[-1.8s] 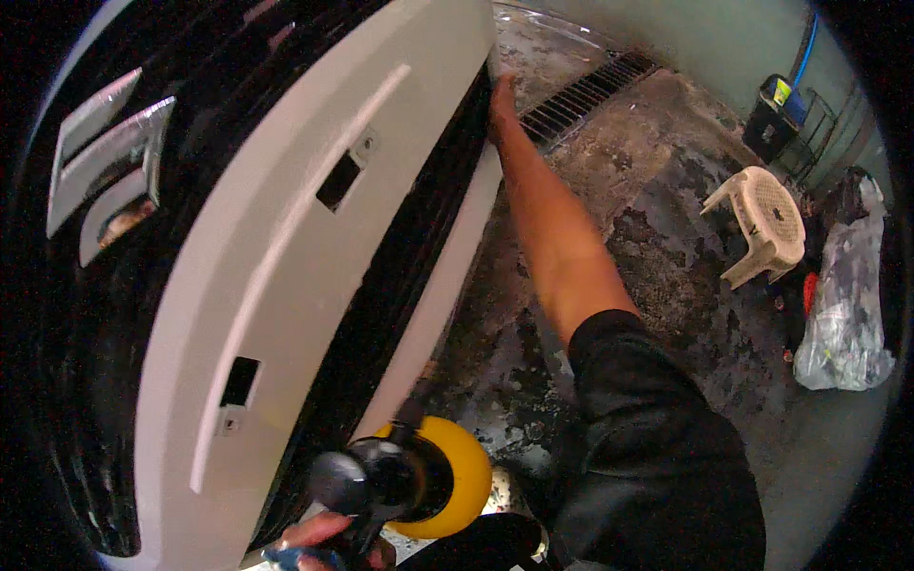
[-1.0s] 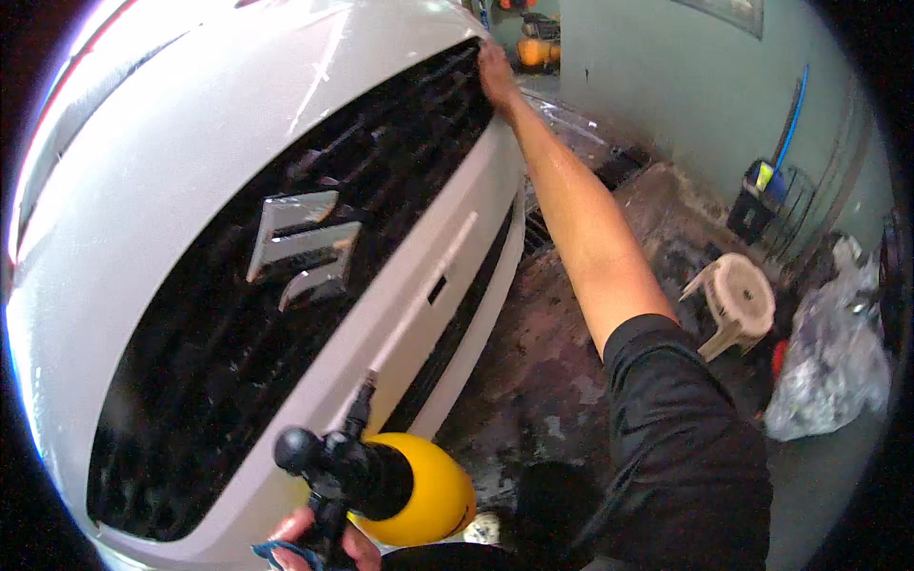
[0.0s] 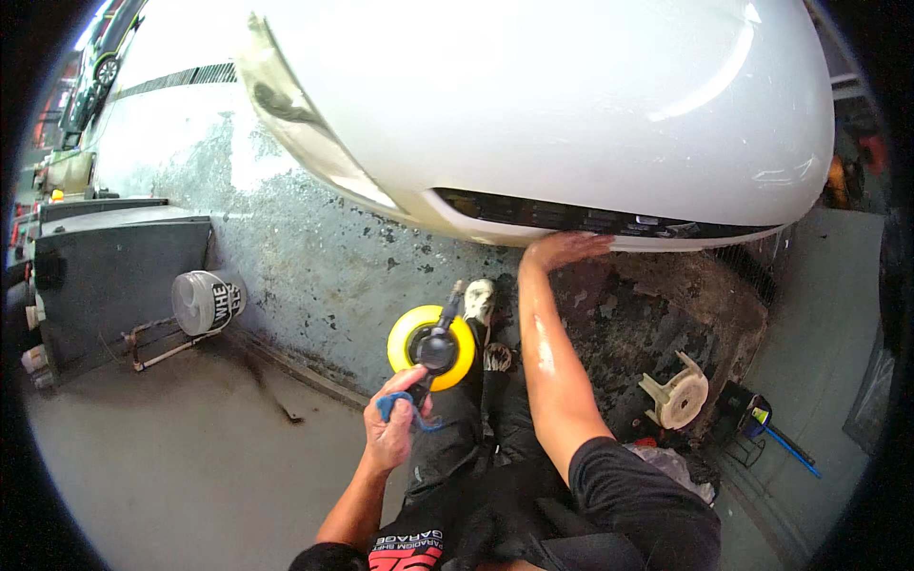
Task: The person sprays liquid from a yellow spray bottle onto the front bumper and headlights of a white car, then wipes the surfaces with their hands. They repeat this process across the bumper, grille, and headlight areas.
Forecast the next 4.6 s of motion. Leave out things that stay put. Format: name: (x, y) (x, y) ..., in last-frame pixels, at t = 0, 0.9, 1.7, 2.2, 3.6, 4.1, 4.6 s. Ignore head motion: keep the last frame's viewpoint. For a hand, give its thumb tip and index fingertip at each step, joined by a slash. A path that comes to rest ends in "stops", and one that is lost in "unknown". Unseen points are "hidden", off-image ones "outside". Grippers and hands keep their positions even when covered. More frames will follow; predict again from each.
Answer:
yellow pump spray bottle: (431, 347) (119, 311) (107, 192) (113, 142) (118, 121) (138, 108) (140, 105)
small blue clay pad: (397, 405) (116, 341) (93, 203) (96, 144) (108, 129) (127, 115) (121, 128)
left hand: (406, 402)/(419, 372) (109, 328)/(120, 305) (93, 190)/(107, 183) (99, 140)/(113, 127) (111, 128)/(122, 112) (132, 112)/(140, 107) (127, 110)/(145, 109)
right hand: (585, 234)/(609, 239) (387, 135)/(406, 90) outside (248, 197)/(263, 181) (262, 65)/(253, 35) (179, 105)/(180, 103) (107, 144)/(122, 127)

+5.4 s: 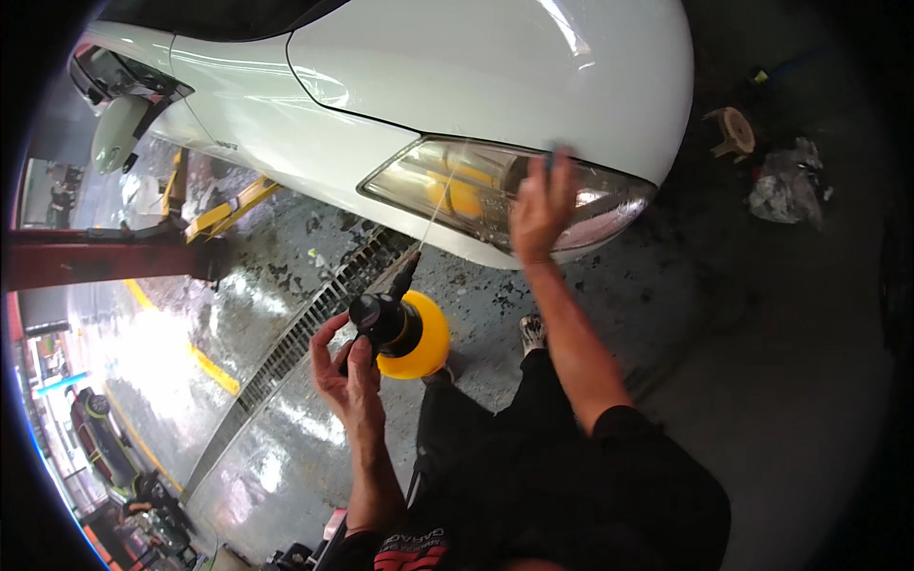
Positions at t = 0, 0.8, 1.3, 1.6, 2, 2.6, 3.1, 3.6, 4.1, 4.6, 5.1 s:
yellow pump spray bottle: (401, 331) (313, 306) (356, 310) (408, 316) (436, 325) (432, 292) stops
small blue clay pad: (550, 158) (392, 160) (490, 166) (548, 166) (652, 194) hidden hidden hidden (533, 233) hidden hidden
left hand: (361, 337)/(342, 318) (308, 314)/(306, 300) (337, 322)/(339, 307) (393, 315)/(391, 306) (401, 319)/(399, 318) (411, 288)/(413, 289) (424, 294)/(426, 294) (411, 316)/(403, 312) (423, 302)/(424, 299) (499, 216)/(489, 202) (501, 228)/(482, 202)
right hand: (532, 177)/(538, 151) (405, 188)/(398, 159) (480, 193)/(486, 167) (535, 198)/(546, 169) (622, 211)/(636, 191) (525, 196)/(533, 182) (423, 204)/(400, 186) (437, 218)/(414, 201) (542, 248)/(534, 240) (621, 204)/(639, 190) (594, 210)/(611, 189)

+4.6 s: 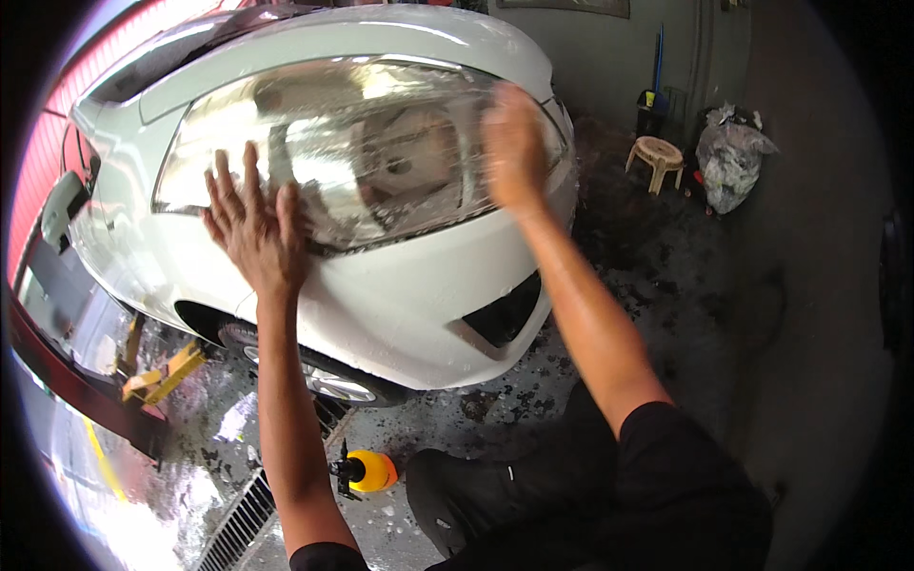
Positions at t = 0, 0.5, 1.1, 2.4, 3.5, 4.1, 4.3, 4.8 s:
left hand: (285, 184)/(250, 143) (284, 194)/(246, 153) (275, 195)/(236, 152) (271, 201)/(236, 158) (445, 125)/(427, 82) (230, 198)/(198, 182) (286, 257)/(234, 247) (296, 262)/(243, 252)
right hand: (486, 117)/(496, 85) (438, 132)/(447, 93) (439, 202)/(463, 143) (471, 152)/(502, 114) (519, 122)/(532, 100) (260, 104)/(279, 84) (263, 101)/(280, 78) (339, 86)/(361, 59)

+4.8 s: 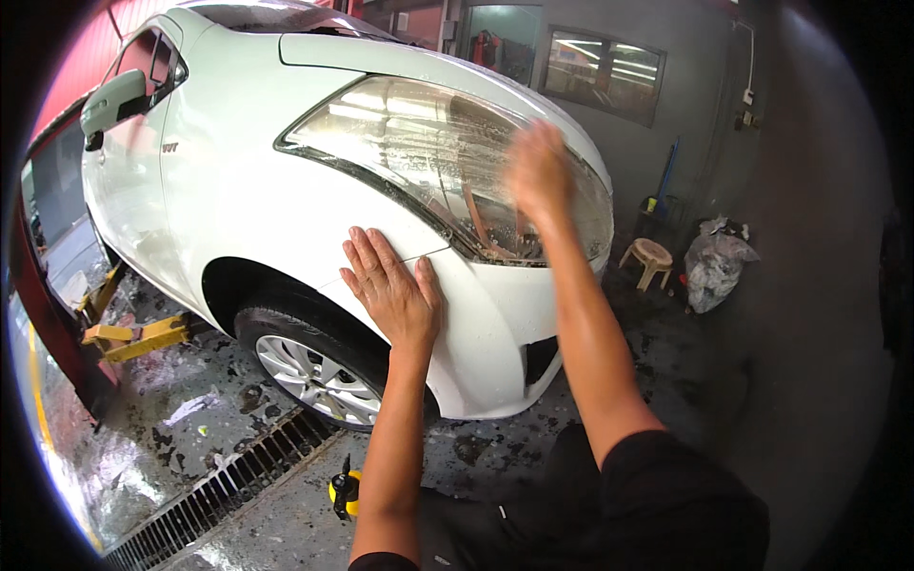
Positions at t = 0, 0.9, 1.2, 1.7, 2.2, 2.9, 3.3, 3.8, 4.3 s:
small blue clay pad: hidden hidden hidden hidden (612, 235) (464, 248) (347, 263) hidden hidden
left hand: (416, 259)/(367, 231) (406, 258)/(355, 234) (396, 260)/(348, 239) (455, 334)/(404, 320) (489, 327)/(437, 325) (468, 392)/(441, 403) (470, 393)/(447, 403) (463, 425)/(456, 426) (462, 428)/(456, 429)
right hand: (504, 132)/(517, 118) (337, 150)/(350, 102) (592, 219)/(612, 205) (591, 224)/(605, 204) (599, 259)/(605, 233) (452, 311)/(419, 306) (391, 296)/(360, 284) (433, 368)/(407, 363) (430, 342)/(402, 338)

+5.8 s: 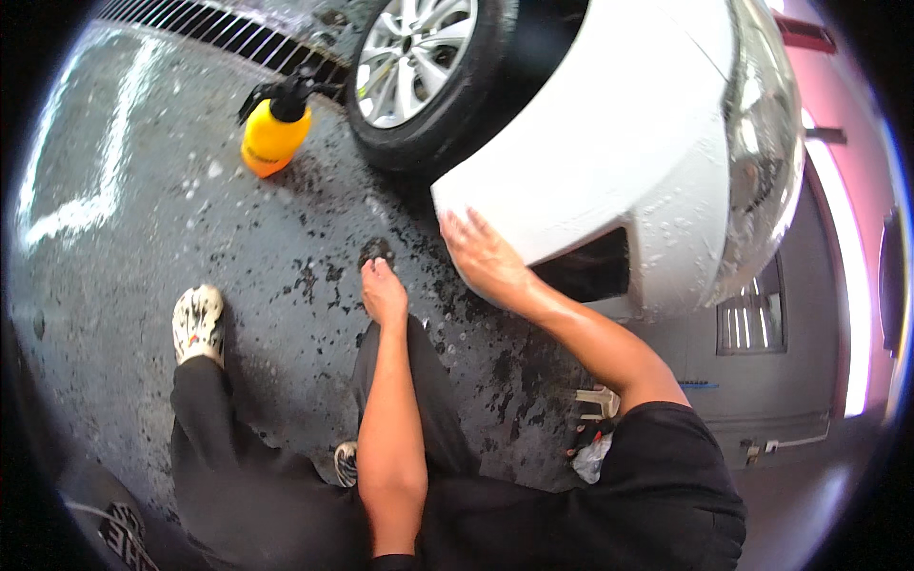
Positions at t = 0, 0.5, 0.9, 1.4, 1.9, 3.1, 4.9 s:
small blue clay pad: hidden (636, 91) (657, 143) (675, 211) (726, 294) hidden hidden
left hand: (378, 257)/(370, 259) (371, 245)/(376, 243) (418, 213)/(420, 210) (643, 143)/(644, 102) (698, 239)/(730, 217) (584, 4)/outside (741, 70)/(781, 86)
right hand: (469, 242)/(456, 212) (602, 157)/(628, 121) (661, 193)/(701, 182) (645, 253)/(682, 246) (712, 284)/(722, 293) (664, 268)/(694, 260) (502, 272)/(519, 287)

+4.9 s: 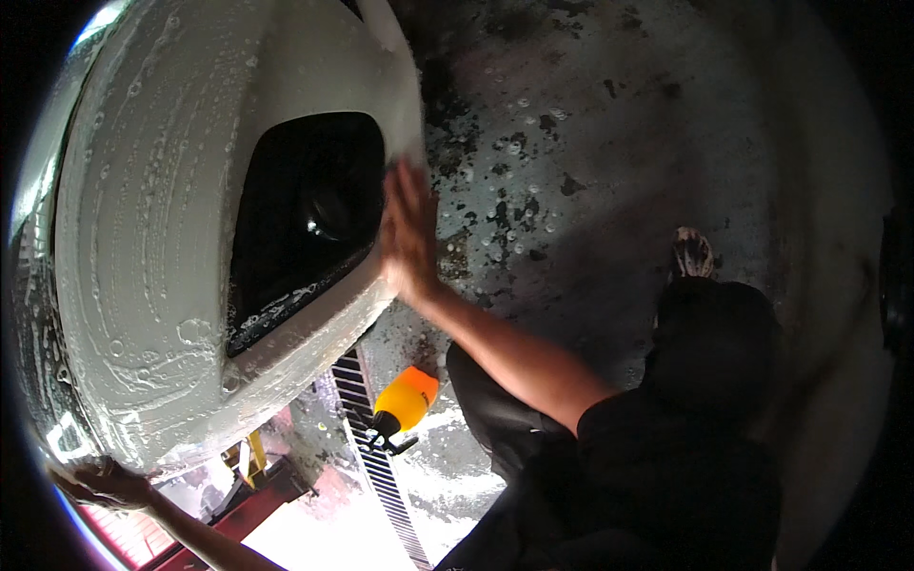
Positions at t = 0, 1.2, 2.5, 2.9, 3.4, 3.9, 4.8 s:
small blue clay pad: hidden hidden (457, 87) (122, 296) (70, 296) hidden hidden
right hand: (386, 212)/(391, 172) (327, 40)/(355, 5) (453, 94)/(456, 79) (192, 330)/(128, 331) (138, 336)/(80, 304) unknown

